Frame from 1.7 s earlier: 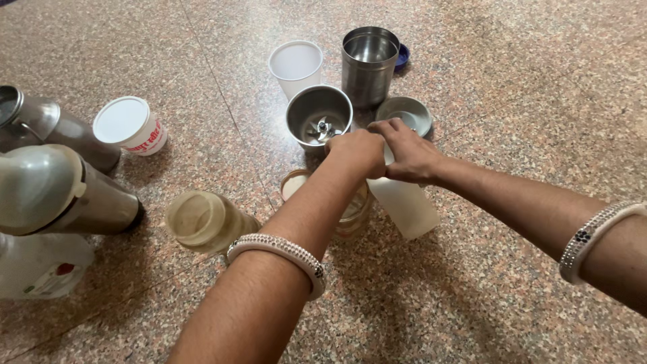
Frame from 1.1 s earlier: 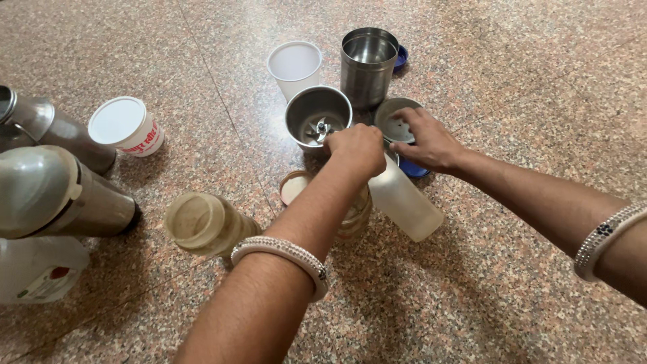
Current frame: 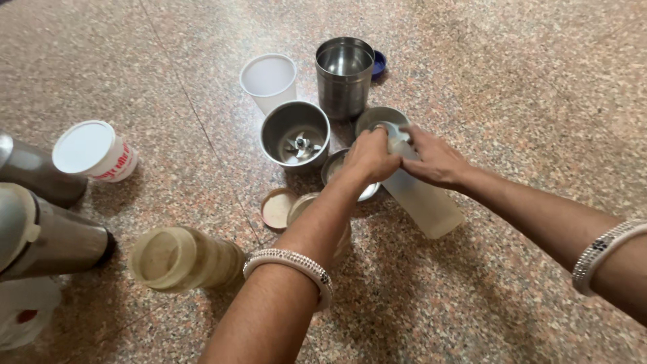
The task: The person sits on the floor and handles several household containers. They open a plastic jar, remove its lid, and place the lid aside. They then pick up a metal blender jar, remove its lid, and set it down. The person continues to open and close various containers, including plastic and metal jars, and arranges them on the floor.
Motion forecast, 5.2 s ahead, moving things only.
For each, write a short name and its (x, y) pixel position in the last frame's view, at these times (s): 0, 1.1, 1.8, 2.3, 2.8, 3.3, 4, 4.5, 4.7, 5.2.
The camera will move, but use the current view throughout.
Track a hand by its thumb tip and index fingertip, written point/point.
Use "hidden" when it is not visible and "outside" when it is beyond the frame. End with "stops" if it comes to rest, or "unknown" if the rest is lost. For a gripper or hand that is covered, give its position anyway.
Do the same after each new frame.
dark blue screw lid: (377, 65) (377, 65) (381, 66) (393, 77) (406, 92) (337, 111) (281, 153) (247, 149) (233, 140) (226, 194)
left hand: (397, 159)/(383, 137) (389, 93)/(382, 74) (401, 86)/(373, 56) (401, 95)/(387, 64) (395, 88)/(393, 79) (302, 115)/(312, 100) (217, 178)/(236, 146) (168, 184)/(186, 173) (145, 196)/(169, 180) (144, 276)/(133, 215)
right hand: (397, 160)/(403, 128) (397, 96)/(399, 91) (392, 93)/(381, 69) (405, 65)/(405, 67) (431, 58)/(420, 77) (331, 149)/(332, 74) (273, 209)/(214, 144) (157, 146)/(197, 169) (134, 129)/(170, 184) (171, 278)/(150, 209)

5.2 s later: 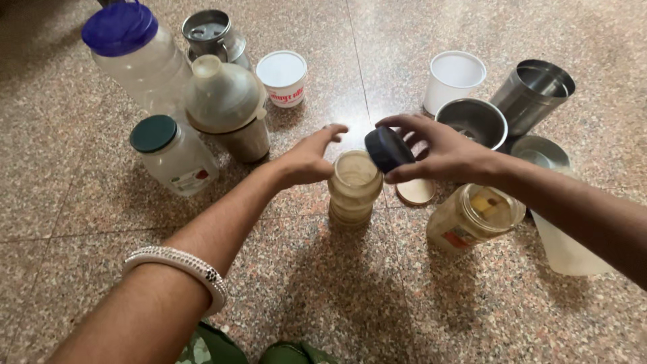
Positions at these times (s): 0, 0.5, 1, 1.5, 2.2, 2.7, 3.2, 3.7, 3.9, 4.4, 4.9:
dark blue screw lid: (388, 151) (370, 162) (385, 166) (413, 159) (418, 160) (416, 163) (422, 167) (426, 150) (415, 155) (410, 166) (409, 164)
yellowish ribbed plastic jar: (355, 188) (353, 192) (363, 195) (379, 188) (383, 190) (380, 191) (380, 184) (376, 179) (373, 180) (375, 187) (377, 190)
left hand: (340, 176)/(344, 128) (351, 209)/(353, 151) (373, 204)/(370, 150) (402, 203)/(396, 139) (406, 202)/(399, 146) (403, 202)/(395, 146) (400, 205)/(411, 147) (390, 200)/(396, 141) (389, 198)/(393, 140) (394, 204)/(399, 146) (395, 198)/(401, 145)
right hand: (388, 183)/(378, 126) (376, 197)/(350, 132) (392, 199)/(363, 143) (421, 191)/(388, 139) (427, 187)/(395, 140) (424, 191)/(392, 143) (428, 198)/(403, 146) (445, 170)/(405, 140) (430, 174)/(391, 144) (433, 181)/(383, 161) (435, 187)/(380, 162)

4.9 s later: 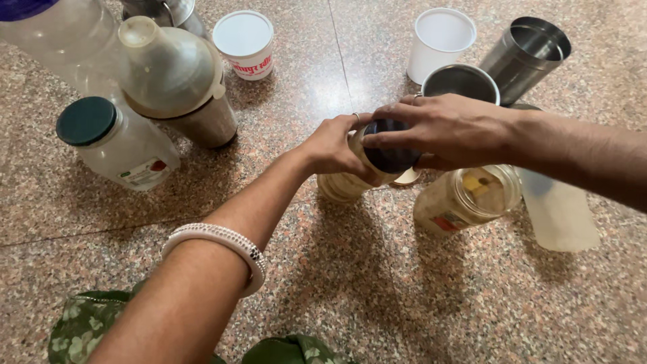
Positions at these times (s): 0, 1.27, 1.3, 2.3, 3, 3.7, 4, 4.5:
dark blue screw lid: (390, 146) (370, 133) (368, 132) (394, 132) (401, 141) (386, 139) (391, 139) (370, 149)
yellowish ribbed plastic jar: (355, 171) (342, 157) (341, 158) (361, 162) (367, 166) (361, 163) (362, 164) (351, 171)
left hand: (376, 184)/(380, 122) (369, 172)/(368, 116) (369, 171)/(366, 113) (389, 184)/(383, 118) (393, 186)/(384, 130) (384, 181)/(378, 126) (392, 186)/(387, 121) (369, 192)/(360, 124)
right hand: (420, 170)/(357, 145) (374, 166)/(359, 104) (368, 164)/(357, 100) (401, 160)/(383, 85) (408, 177)/(374, 118) (377, 170)/(371, 111) (378, 164)/(384, 108) (384, 182)/(355, 120)

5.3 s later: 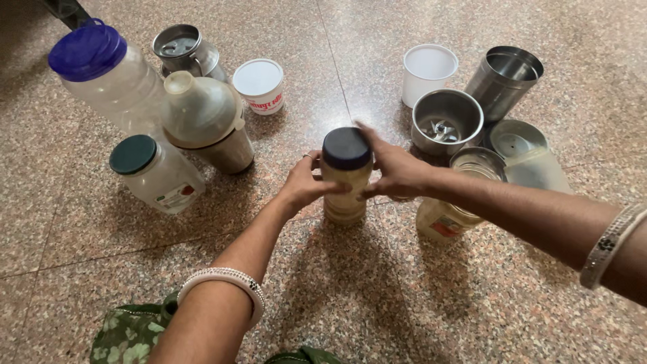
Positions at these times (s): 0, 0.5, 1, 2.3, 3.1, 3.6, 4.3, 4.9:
dark blue screw lid: (347, 148) (344, 134) (350, 124) (304, 95) (259, 71) stops
yellowish ribbed plastic jar: (346, 188) (375, 187) (378, 184) (307, 130) (264, 104) (265, 108) (267, 109) (269, 118)
left hand: (352, 193)/(327, 153) (372, 140)/(333, 129) (375, 130)/(355, 118) (303, 103)/(291, 86) (262, 92)/(247, 72) (263, 96)/(250, 73) (253, 82)/(255, 75) (267, 99)/(259, 75)
right hand: (356, 198)/(355, 115) (346, 186)/(361, 147) (351, 188)/(370, 128) (300, 139)/(314, 85) (245, 109)/(269, 65) (255, 116)/(269, 68) (251, 114)/(272, 59) (252, 106)/(270, 56)

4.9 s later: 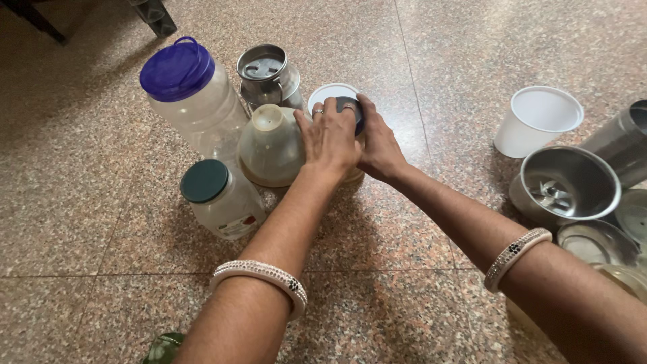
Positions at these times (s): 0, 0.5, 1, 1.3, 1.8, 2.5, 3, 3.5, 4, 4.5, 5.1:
dark blue screw lid: (349, 113) (359, 133) (329, 200) (255, 255) (111, 216) (89, 192) (187, 156) (211, 160) (185, 170) stops
yellowish ribbed plastic jar: (351, 162) (356, 175) (351, 258) (271, 322) (130, 266) (119, 224) (204, 181) (222, 183) (197, 192) stops
clear jar with green lid: (222, 199) (222, 199) (222, 199) (222, 199) (213, 205) (216, 214) (234, 233) (232, 233) (216, 239) stops
left hand: (353, 142)/(348, 114) (354, 154)/(361, 123) (311, 214)/(317, 178) (284, 300)/(248, 212) (178, 237)/(110, 209) (160, 210)/(96, 194) (234, 181)/(183, 155) (230, 193)/(193, 167) (203, 194)/(193, 197) (228, 162)/(210, 163) (277, 161)/(251, 152)
right hand: (334, 147)/(362, 93) (345, 156)/(364, 113) (327, 217)/(360, 169) (260, 269)/(278, 203) (207, 235)/(196, 187) (188, 231)/(172, 175) (229, 248)/(213, 194) (226, 246)/(219, 195) (236, 256)/(216, 201) (252, 222)/(252, 202) (285, 163)/(314, 141)

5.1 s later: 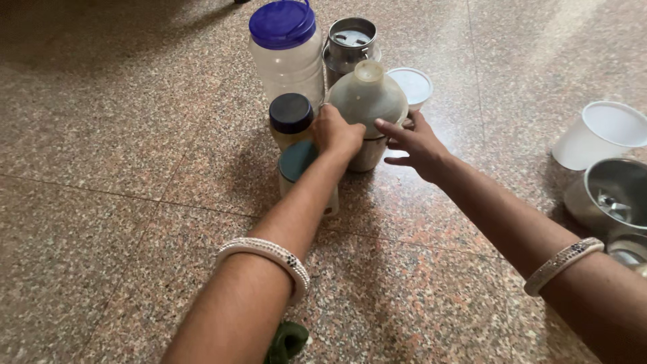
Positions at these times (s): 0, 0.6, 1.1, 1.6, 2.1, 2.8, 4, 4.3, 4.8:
left hand: (362, 125)/(336, 113) (349, 123)/(331, 104) (341, 122)/(327, 105) (356, 117)/(333, 92) (369, 129)/(326, 94) (378, 130)/(348, 113) (366, 121)/(331, 90) (367, 121)/(331, 78) (370, 120)/(343, 100)
right hand: (379, 125)/(398, 114) (375, 125)/(399, 104) (368, 134)/(397, 117) (379, 134)/(408, 92) (388, 129)/(403, 85) (407, 113)/(428, 83) (410, 101)/(402, 99) (406, 99)/(398, 95) (403, 93)/(400, 78)

